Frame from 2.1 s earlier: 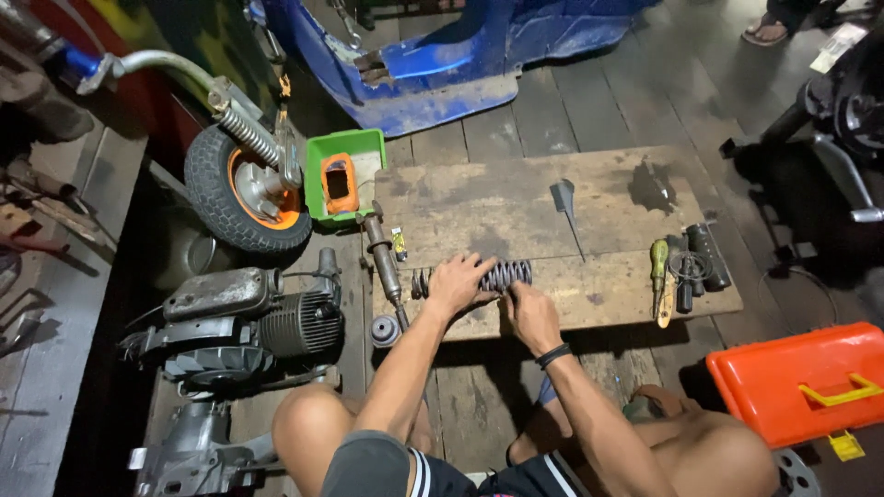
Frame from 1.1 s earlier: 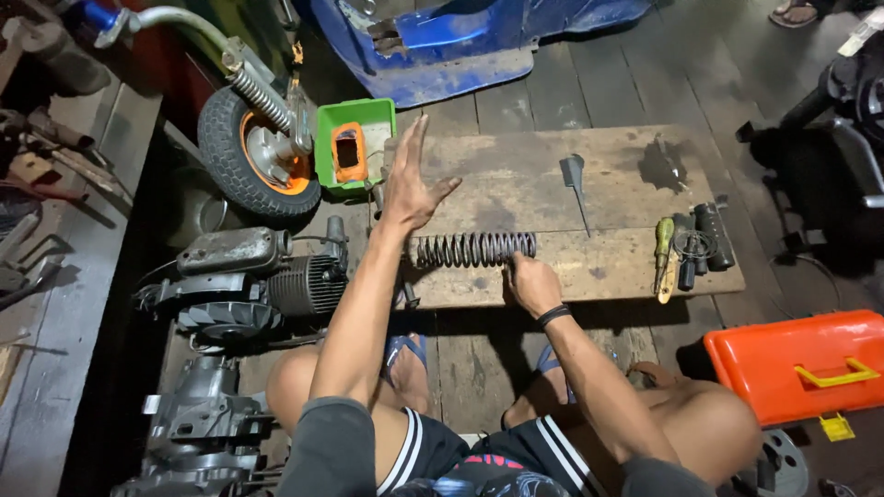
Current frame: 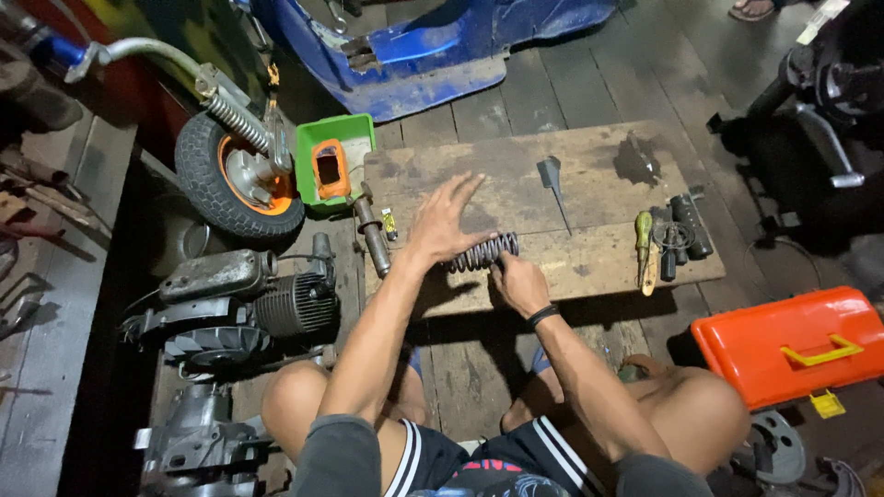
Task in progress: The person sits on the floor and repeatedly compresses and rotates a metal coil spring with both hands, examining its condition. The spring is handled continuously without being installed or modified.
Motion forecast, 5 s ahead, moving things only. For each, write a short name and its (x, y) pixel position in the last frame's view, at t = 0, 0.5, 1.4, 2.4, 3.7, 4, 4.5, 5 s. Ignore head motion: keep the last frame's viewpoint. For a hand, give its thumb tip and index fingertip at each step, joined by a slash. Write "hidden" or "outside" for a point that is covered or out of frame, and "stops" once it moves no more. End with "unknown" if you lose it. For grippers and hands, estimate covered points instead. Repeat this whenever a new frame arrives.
left hand: (499, 237)/(484, 175) (484, 259)/(477, 230) (484, 263)/(480, 232) (500, 248)/(487, 202) (475, 263)/(474, 234) (482, 263)/(478, 230) (513, 265)/(514, 212) (477, 273)/(479, 230)

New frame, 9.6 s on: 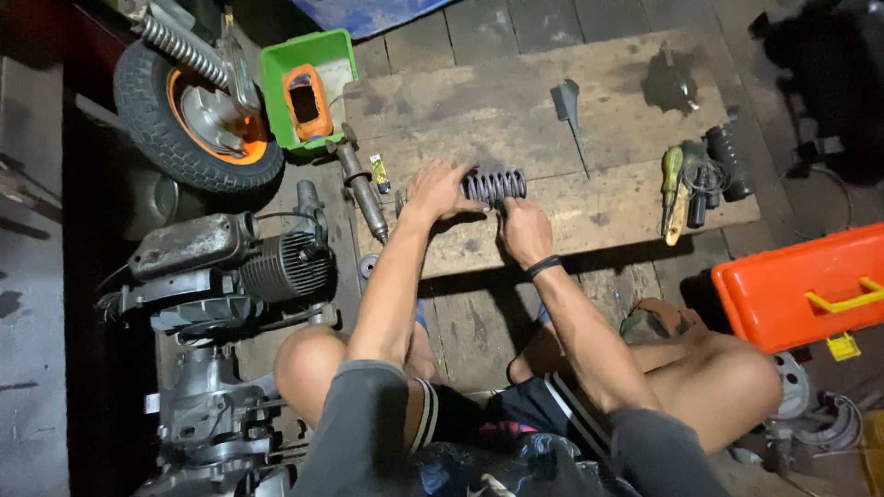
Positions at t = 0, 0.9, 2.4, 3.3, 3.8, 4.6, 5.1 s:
right hand: (506, 218)/(508, 213) (500, 214)/(508, 213) (505, 189)/(507, 184) (494, 195)/(504, 200) (500, 192)/(507, 197) stops

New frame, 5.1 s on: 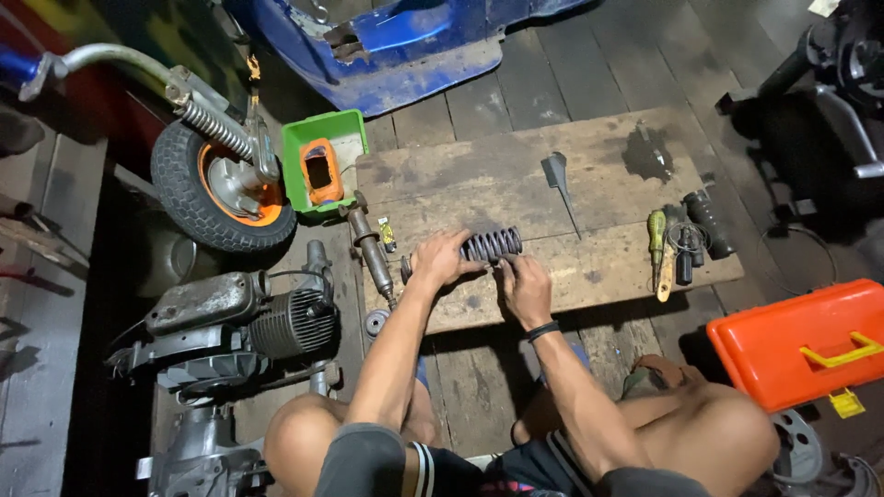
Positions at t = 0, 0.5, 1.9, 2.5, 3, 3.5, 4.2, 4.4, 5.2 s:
small dark piece of sandpaper: (500, 262) (502, 262) (501, 267) (499, 264) (501, 267) (500, 268) (504, 268) (505, 270) (551, 252)
right hand: (503, 262)/(506, 261) (501, 263)/(507, 264) (501, 268)/(508, 274) (500, 265)/(508, 273) (505, 268)/(510, 272) (502, 270)/(506, 272) (506, 268)/(510, 271) (507, 270)/(510, 273) (543, 254)/(550, 257)

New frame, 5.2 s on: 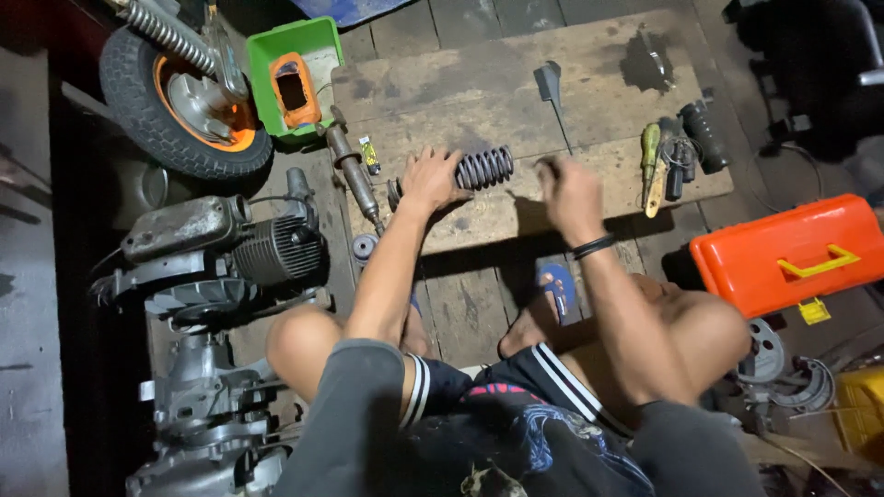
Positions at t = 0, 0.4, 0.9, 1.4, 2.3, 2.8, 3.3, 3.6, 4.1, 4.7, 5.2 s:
metal coil spring: (452, 177) (456, 176) (409, 203) (389, 179) (417, 178) (435, 201) (444, 207) (446, 207) (441, 199) (460, 204) (442, 197)
small dark piece of sandpaper: (544, 166) (620, 125) (569, 80) (511, 135) (468, 155) (490, 164) (506, 171) (508, 170) (494, 179) (527, 173) (494, 180)
left hand: (473, 196)/(462, 159) (463, 196)/(472, 153) (391, 170)/(431, 155) (410, 194)/(386, 145) (453, 198)/(412, 158) (464, 212)/(438, 170) (473, 225)/(453, 180) (467, 224)/(449, 184) (472, 216)/(450, 176) (477, 224)/(464, 180) (468, 214)/(449, 170)
right hand: (536, 168)/(544, 171) (610, 129)/(620, 118) (575, 93)/(579, 84) (506, 150)/(503, 139) (467, 155)/(465, 147) (482, 160)/(478, 161) (496, 166)/(495, 172) (498, 173)/(508, 180) (499, 183)/(506, 191) (517, 175)/(528, 176) (495, 185)/(502, 196)

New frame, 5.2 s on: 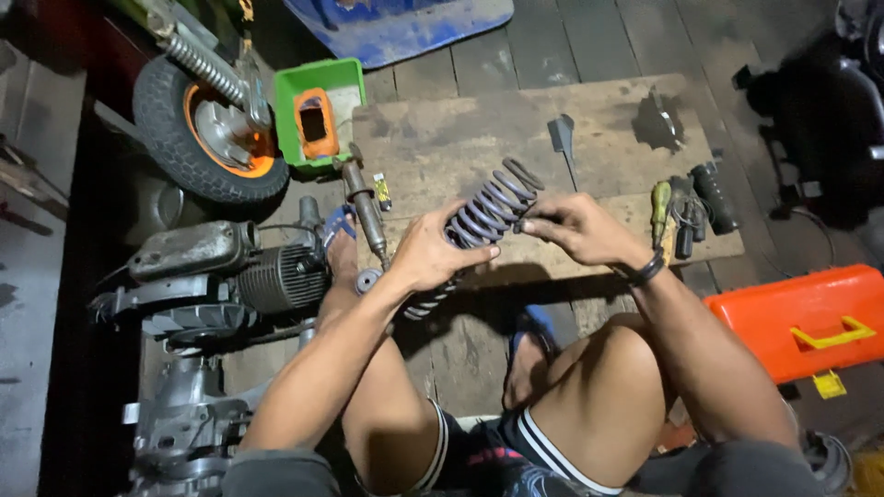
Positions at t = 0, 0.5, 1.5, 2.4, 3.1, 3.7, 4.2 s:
metal coil spring: (470, 235) (467, 233) (465, 235) (472, 254) (467, 251) (480, 265) (477, 261)
small dark piece of sandpaper: (521, 222) (528, 210) (527, 210) (533, 218) (522, 219) (536, 218) (541, 219)
left hand: (494, 253)/(478, 209) (493, 256)/(473, 214) (495, 251)/(473, 210) (498, 263)/(490, 232) (489, 258)/(484, 236) (501, 254)/(505, 256) (500, 270)/(506, 252)
right hand: (521, 227)/(528, 238) (523, 215)/(534, 221) (522, 211)/(529, 220) (519, 223)/(537, 229) (520, 224)/(534, 235) (524, 220)/(526, 228) (524, 219)/(533, 231)

